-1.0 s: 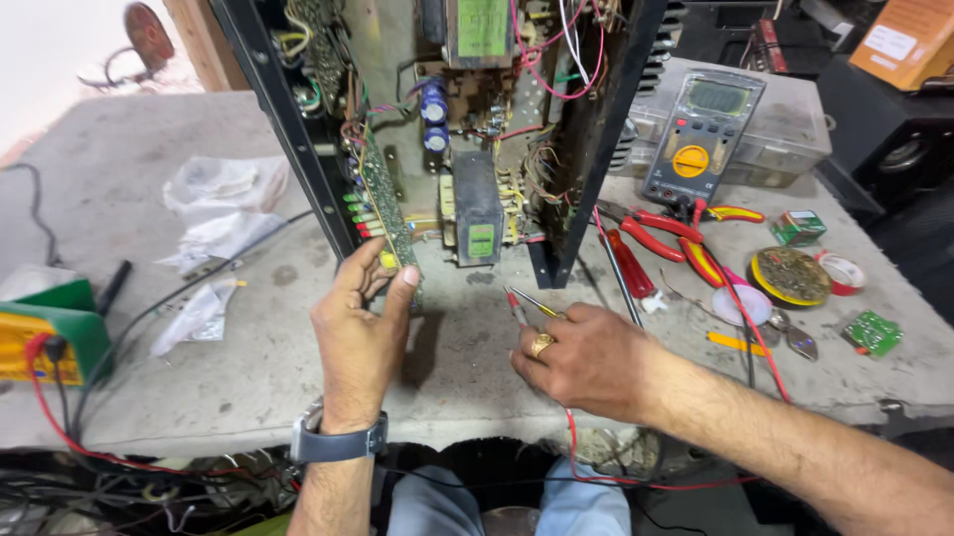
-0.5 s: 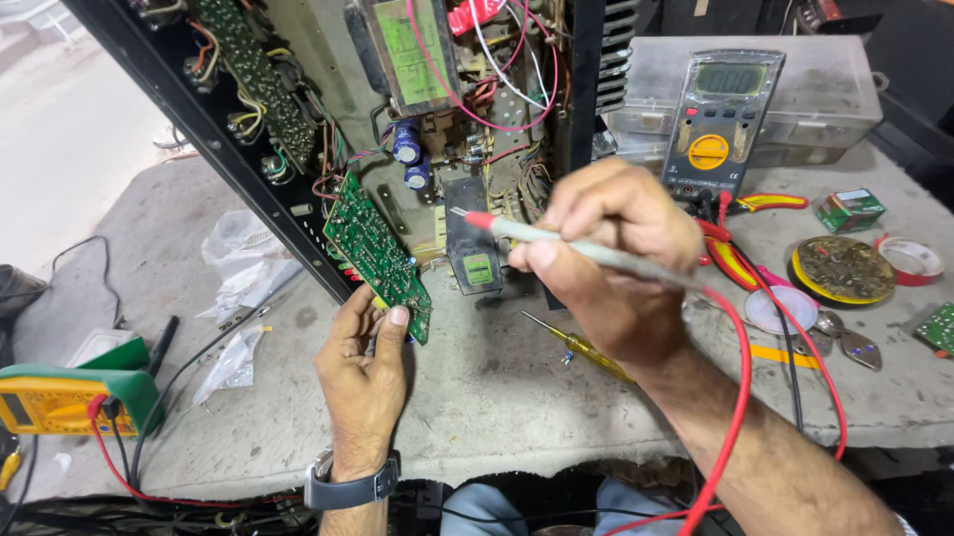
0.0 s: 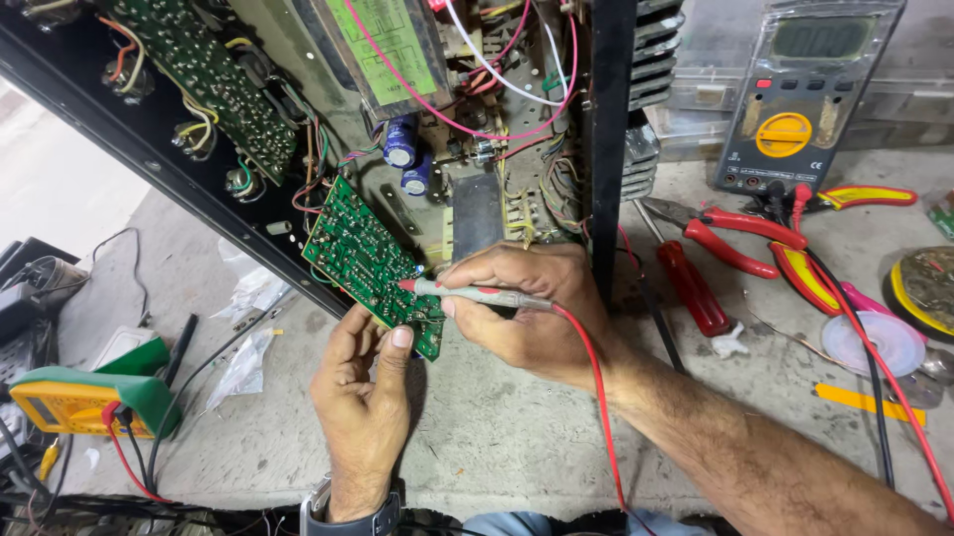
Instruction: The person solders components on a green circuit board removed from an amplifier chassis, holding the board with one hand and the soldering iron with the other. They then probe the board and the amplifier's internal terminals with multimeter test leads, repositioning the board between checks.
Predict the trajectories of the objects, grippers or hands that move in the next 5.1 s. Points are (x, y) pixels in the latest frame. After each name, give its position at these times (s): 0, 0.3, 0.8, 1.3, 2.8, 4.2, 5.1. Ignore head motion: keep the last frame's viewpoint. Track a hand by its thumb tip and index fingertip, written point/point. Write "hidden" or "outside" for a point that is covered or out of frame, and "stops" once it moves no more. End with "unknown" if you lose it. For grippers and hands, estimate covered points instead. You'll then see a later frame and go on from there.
green circuit board: (373, 265) (374, 265) (376, 264) (357, 263) (374, 264) (352, 262) (375, 265)
red and grey multimeter test probe: (477, 295) (477, 291) (472, 295) (451, 296) (472, 290) (455, 285) (476, 283)
right hand: (453, 305)/(449, 284) (454, 304)/(447, 280) (448, 309)/(442, 281) (435, 315)/(433, 292) (448, 307)/(443, 287) (421, 288)/(429, 289) (446, 291)/(452, 284)

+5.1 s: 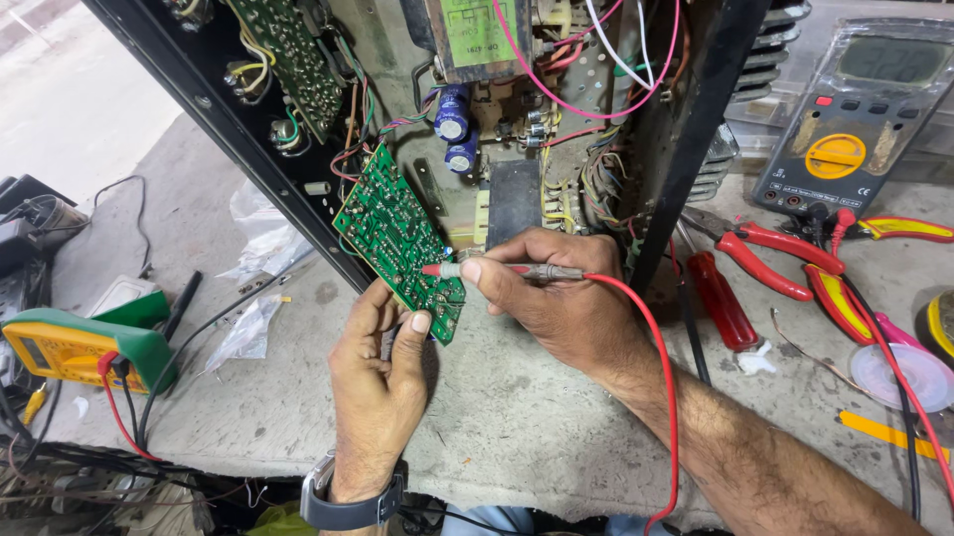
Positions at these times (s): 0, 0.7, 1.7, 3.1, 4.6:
red and grey multimeter test probe: (504, 271) (476, 284) (490, 284) stops
right hand: (474, 275)/(478, 269) (445, 284)/(476, 285) (459, 286)/(487, 285) stops

